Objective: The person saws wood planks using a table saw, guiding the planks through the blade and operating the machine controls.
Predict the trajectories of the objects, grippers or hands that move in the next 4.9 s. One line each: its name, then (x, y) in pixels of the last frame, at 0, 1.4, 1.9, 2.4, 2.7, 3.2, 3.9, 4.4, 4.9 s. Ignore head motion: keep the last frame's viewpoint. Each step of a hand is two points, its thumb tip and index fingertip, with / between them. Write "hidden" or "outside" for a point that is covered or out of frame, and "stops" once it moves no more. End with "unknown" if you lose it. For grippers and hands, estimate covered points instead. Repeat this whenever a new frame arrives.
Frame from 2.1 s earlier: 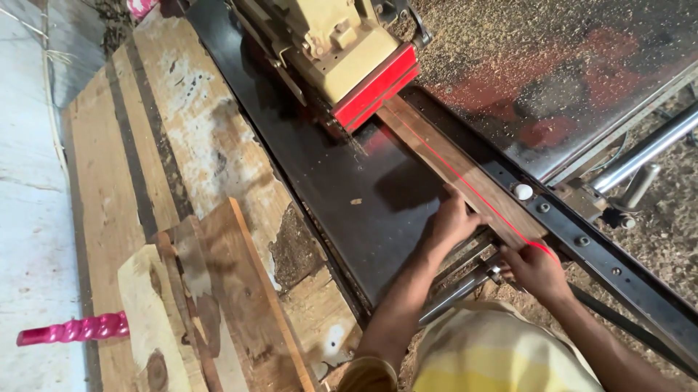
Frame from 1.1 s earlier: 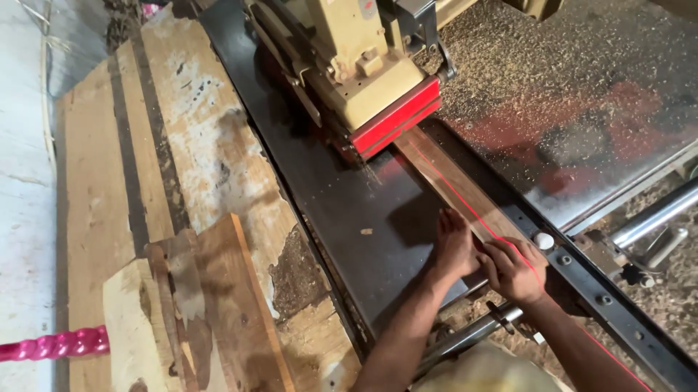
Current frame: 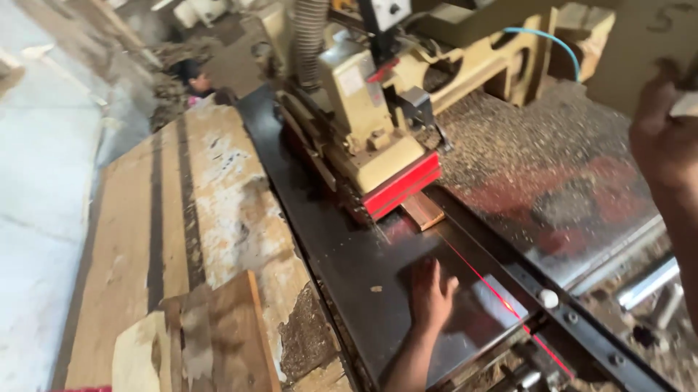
pale plank with two dark knots: (142, 357) (142, 357) (142, 357) (142, 357) outside outside outside outside outside
left hand: (454, 280)/(434, 260) (458, 340)/(447, 328) outside outside outside outside outside outside outside

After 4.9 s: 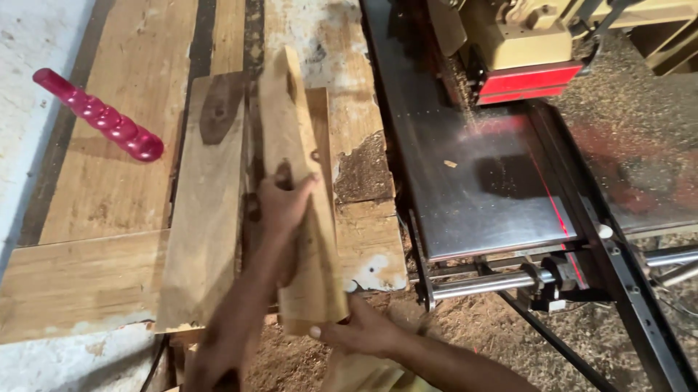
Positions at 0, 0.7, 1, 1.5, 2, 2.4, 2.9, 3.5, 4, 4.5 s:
narrow brown wood strip: hidden hidden hidden hidden (446, 28) (446, 28) (446, 28) (446, 28) (405, 19) (403, 22)
pale plank with two dark knots: (297, 191) (481, 251) (530, 257) (569, 220) (565, 209) (569, 200) (551, 166) (529, 131) (495, 102) hidden
left hand: (315, 177)/(298, 175) (493, 316)/(483, 252) (522, 316)/(530, 259) (544, 267)/(549, 216) (545, 254)/(546, 209) (546, 240)/(545, 193) (512, 189)/(519, 151) (500, 144)/(495, 124) (439, 92)/(417, 79) (427, 100)/(418, 80)
right hand: (310, 329)/(318, 309) (557, 364)/(556, 379) (587, 386)/(576, 390) (620, 336)/(628, 330) (601, 328)/(611, 323) (602, 307)/(602, 303) (585, 238)/(600, 231) (550, 180)/(553, 183) (524, 183)/(528, 177) (521, 190)/(524, 185)

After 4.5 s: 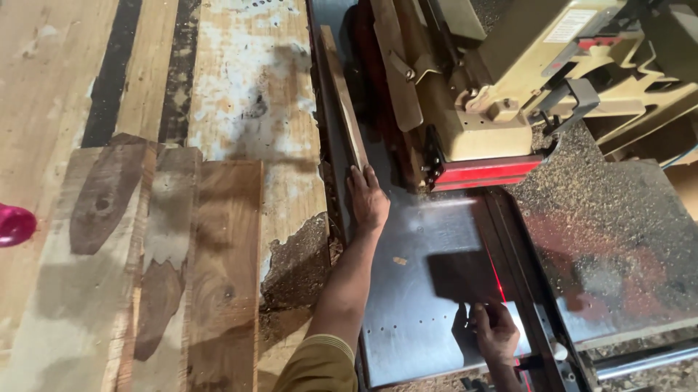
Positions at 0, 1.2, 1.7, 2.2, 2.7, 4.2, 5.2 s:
narrow brown wood strip: (345, 103) (457, 317) (469, 348) outside outside outside outside
left hand: (375, 187)/(365, 165) (457, 383)/(455, 379) (470, 329)/(448, 320) (499, 357)/(505, 348) (467, 351)/(451, 340) (324, 335)/(304, 339) outside
right hand: (479, 306)/(483, 297) outside/(482, 382) outside outside outside outside/(660, 353) outside

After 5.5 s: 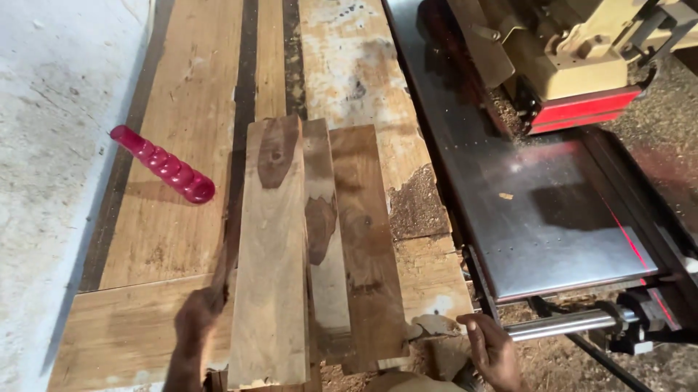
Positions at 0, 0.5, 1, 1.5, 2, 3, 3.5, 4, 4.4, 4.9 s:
narrow brown wood strip: (224, 265) (204, 309) (204, 309) (204, 309) hidden hidden hidden hidden hidden hidden
pale plank with two dark knots: hidden hidden hidden hidden (425, 63) (468, 106) (561, 191) (611, 284) outside outside
left hand: (229, 294)/(221, 304) (486, 294)/(494, 291) (539, 338)/(544, 345) (379, 216)/(370, 222) (368, 219)/(358, 213) (483, 176)/(432, 152) (574, 302)/(519, 269) (546, 300)/(507, 270) (634, 391)/(603, 334) (624, 285)/(582, 238)
right hand: (474, 324)/(464, 320) (621, 186)/(564, 156) (578, 190)/(552, 181) (505, 306)/(510, 293) (517, 290)/(518, 291) (594, 318)/(595, 312) (581, 304)/(574, 286) outside outside outside

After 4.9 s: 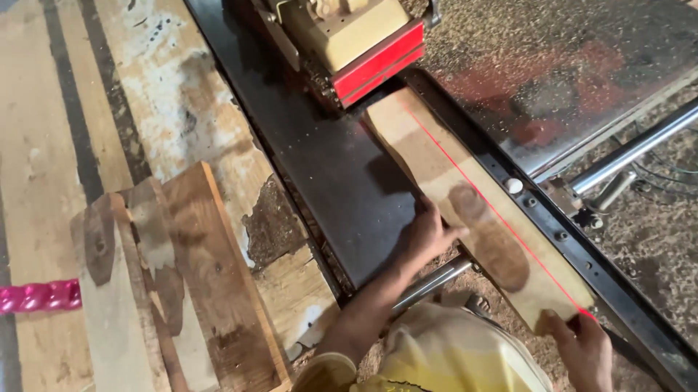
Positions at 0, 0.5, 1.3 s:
pale plank with two dark knots: (476, 209) (434, 157) (402, 107)
left hand: (463, 232)/(422, 195) (419, 163)/(391, 137) (423, 164)/(394, 126)
right hand: (555, 316)/(558, 330) (473, 237)/(484, 254) (468, 228)/(467, 228)

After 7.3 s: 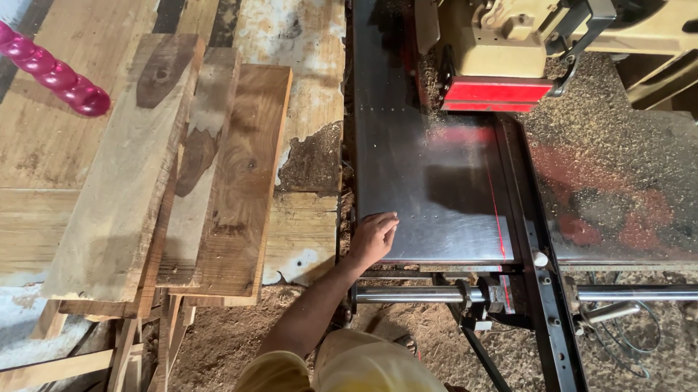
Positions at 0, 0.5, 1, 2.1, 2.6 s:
pale plank with two dark knots: hidden hidden hidden (425, 199) (504, 299)
left hand: (395, 227)/(396, 223) (393, 226)/(394, 222) (394, 220)/(395, 217) (436, 300)/(416, 259) (490, 336)/(474, 274)

